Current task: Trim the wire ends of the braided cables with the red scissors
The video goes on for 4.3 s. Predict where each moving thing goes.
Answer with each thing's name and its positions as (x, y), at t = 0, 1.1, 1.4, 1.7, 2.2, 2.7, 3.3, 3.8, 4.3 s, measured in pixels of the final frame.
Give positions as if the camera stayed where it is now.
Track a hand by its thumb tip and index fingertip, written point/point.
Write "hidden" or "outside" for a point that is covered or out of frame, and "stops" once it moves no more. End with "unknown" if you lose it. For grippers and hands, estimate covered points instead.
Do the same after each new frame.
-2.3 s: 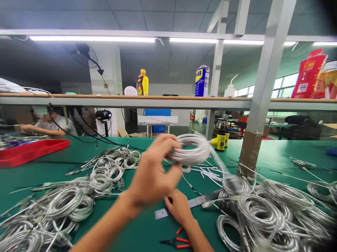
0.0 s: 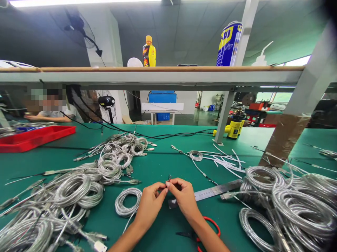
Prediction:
left hand: (168, 188)/(171, 188) (162, 180)/(164, 180) (160, 179)/(162, 180) (159, 177)/(162, 175) (160, 177)/(163, 177) (166, 180)/(169, 180) (167, 182)/(169, 183) (168, 181)/(170, 185) (166, 179)/(167, 183)
right hand: (167, 182)/(167, 185) (158, 192)/(157, 197) (157, 195)/(157, 199) (155, 197)/(154, 198) (157, 195)/(155, 195) (167, 178)/(164, 178) (168, 177)/(167, 180) (171, 171)/(170, 173) (212, 233)/(198, 224)

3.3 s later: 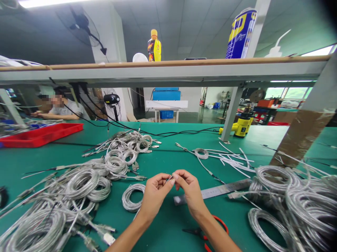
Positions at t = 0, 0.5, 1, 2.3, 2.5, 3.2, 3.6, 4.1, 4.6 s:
red-handled scissors: (206, 233) (206, 233) (205, 236) (186, 200) (185, 200) (186, 201) (187, 201) (186, 201) (187, 198)
right hand: (175, 174)/(174, 177) (178, 168)/(177, 171) (221, 232)/(206, 222) (175, 192)/(182, 199) (175, 193)/(182, 200) (174, 192)/(185, 203) (175, 193)/(183, 204) (175, 190)/(183, 203) (178, 191)/(188, 200)

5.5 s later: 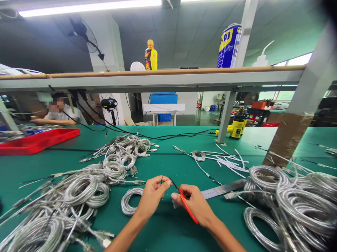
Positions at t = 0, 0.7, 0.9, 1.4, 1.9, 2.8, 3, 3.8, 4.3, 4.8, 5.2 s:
red-handled scissors: (185, 201) (185, 203) (188, 221) (188, 225) stops
steel ruler: (211, 193) (211, 193) (211, 193) (211, 193) (211, 193) (213, 190) (212, 185) (215, 183) stops
left hand: (172, 181)/(172, 186) (171, 179)/(171, 185) (171, 180)/(172, 186) (175, 184)/(174, 191) (176, 185)/(177, 193) (179, 189)/(177, 197) (178, 189)/(177, 197) (177, 189)/(177, 198) (179, 191)/(178, 200) (179, 193)/(177, 200) (179, 194)/(178, 203)
right hand: (174, 195)/(184, 203) (175, 198)/(187, 207) (188, 227)/(189, 222) (176, 184)/(175, 189) (184, 185)/(185, 187) (186, 177)/(191, 194) (188, 176)/(191, 189) (191, 177)/(195, 189) stops

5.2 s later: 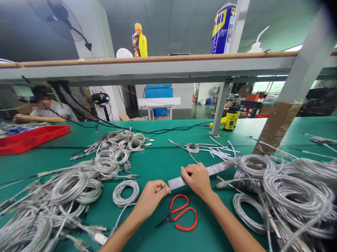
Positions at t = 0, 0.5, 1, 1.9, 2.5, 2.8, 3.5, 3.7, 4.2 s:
steel ruler: (205, 172) (206, 173) (207, 173) (206, 178) (202, 180) stops
left hand: (171, 186)/(169, 194) (169, 186)/(170, 194) (169, 187)/(168, 186) (167, 184)/(166, 185) (163, 185)/(165, 190) (164, 182)/(165, 188) (163, 178)/(163, 184) (163, 178)/(164, 183) (164, 178)/(167, 183)
right hand: (183, 167)/(187, 179) (182, 167)/(187, 181) (184, 167)/(187, 179) (181, 171)/(185, 183) (165, 180)/(164, 182) (164, 177)/(165, 182) (163, 176)/(164, 180) (165, 176)/(165, 178) (166, 174)/(166, 177)

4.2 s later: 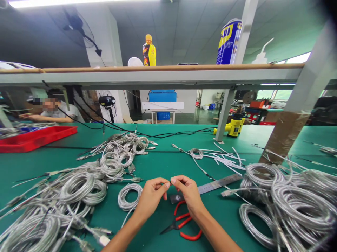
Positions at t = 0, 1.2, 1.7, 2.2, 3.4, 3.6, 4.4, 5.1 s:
red-handled scissors: (184, 222) (179, 225) (187, 193) (182, 204) stops
left hand: (170, 183)/(172, 188) (168, 179)/(169, 182) (168, 180)/(171, 184) (170, 185)/(172, 189) stops
right hand: (172, 179)/(172, 182) (188, 225)/(177, 214) (182, 187)/(181, 190) (174, 198)/(183, 203) stops

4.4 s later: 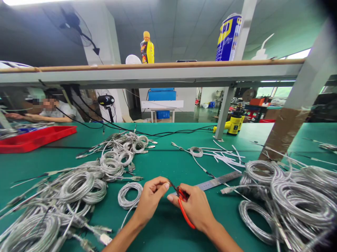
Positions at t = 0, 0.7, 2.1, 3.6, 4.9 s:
red-handled scissors: (182, 202) (183, 202) (184, 199) (185, 225) (185, 225)
left hand: (170, 183)/(171, 188) (170, 184)/(171, 188) (170, 182)/(172, 186) (171, 184)/(173, 189) (163, 200)/(165, 206)
right hand: (172, 194)/(183, 202) (173, 194)/(184, 202) (175, 190)/(187, 202) (181, 183)/(188, 197) (175, 181)/(181, 195)

